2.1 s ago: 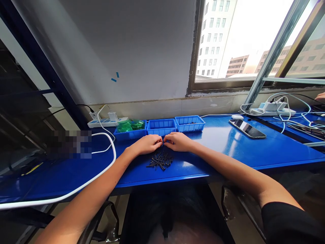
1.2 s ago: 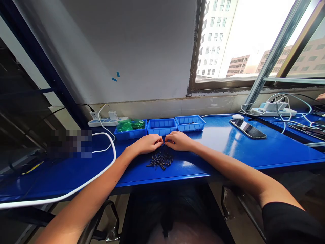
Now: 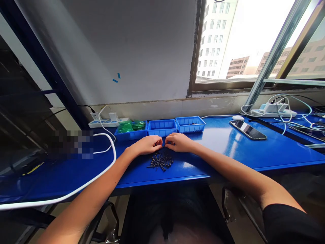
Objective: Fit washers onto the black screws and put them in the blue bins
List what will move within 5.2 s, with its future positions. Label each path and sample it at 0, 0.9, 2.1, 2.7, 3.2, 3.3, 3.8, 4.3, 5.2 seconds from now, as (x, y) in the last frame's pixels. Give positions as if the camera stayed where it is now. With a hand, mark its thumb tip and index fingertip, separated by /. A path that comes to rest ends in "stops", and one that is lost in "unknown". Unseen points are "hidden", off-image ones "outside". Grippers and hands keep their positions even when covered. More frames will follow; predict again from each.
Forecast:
black screw: (164, 142) (164, 141) (164, 140) (164, 140) (171, 128) hidden hidden hidden hidden
pile of black screws: (162, 161) (162, 161) (162, 161) (162, 161) (162, 161) (162, 161) (162, 161) (166, 146) (167, 148)
left hand: (160, 147)/(159, 148) (162, 146)/(161, 147) (161, 144)/(159, 148) (161, 145)/(159, 148) (162, 145)/(160, 147) (161, 144)/(161, 146) (168, 172)/(172, 151) (168, 152)/(172, 147) (165, 152)/(169, 146)
right hand: (166, 146)/(166, 146) (165, 142)/(166, 144) (164, 142)/(165, 145) (166, 143)/(164, 144) (174, 130)/(172, 131) (176, 128)/(174, 129) (167, 135)/(165, 135) (167, 136)/(166, 139) (169, 154)/(164, 144)

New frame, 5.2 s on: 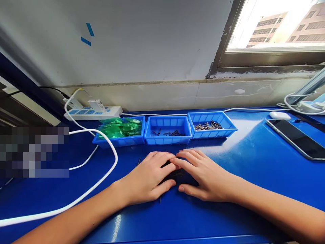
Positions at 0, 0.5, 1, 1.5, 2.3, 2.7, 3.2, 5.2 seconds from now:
left hand: (172, 181)/(179, 169) (173, 182)/(181, 172) (172, 182)/(181, 172) (171, 183)/(182, 172) (174, 181)/(183, 173) (171, 181)/(182, 172) (177, 176)/(179, 166) unknown
right hand: (179, 189)/(170, 165) (179, 186)/(173, 168) (180, 185)/(173, 168) (181, 184)/(172, 167) (181, 185)/(175, 171) (182, 182)/(173, 168) (178, 173)/(173, 166) unknown

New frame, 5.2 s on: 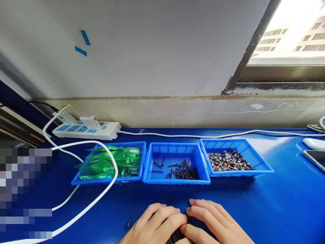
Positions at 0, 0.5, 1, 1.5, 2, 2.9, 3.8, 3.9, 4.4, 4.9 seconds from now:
pile of black screws: hidden hidden (177, 233) outside (177, 240) outside outside outside outside (183, 228)

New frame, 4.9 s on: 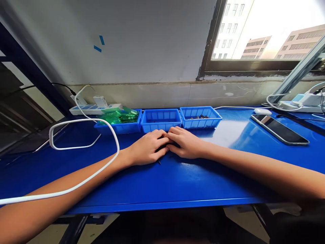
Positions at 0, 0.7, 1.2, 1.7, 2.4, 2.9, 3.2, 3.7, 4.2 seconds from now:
left hand: (167, 148)/(171, 146) (167, 150)/(170, 146) (167, 149)/(169, 144) (167, 148)/(169, 143) (166, 143)/(168, 141) (162, 141)/(165, 143) (163, 142)/(165, 144) stops
right hand: (167, 146)/(165, 144) (168, 147)/(166, 145) (168, 146)/(168, 146) (168, 143)/(170, 144) (169, 137)/(171, 140) (168, 142)/(170, 144) stops

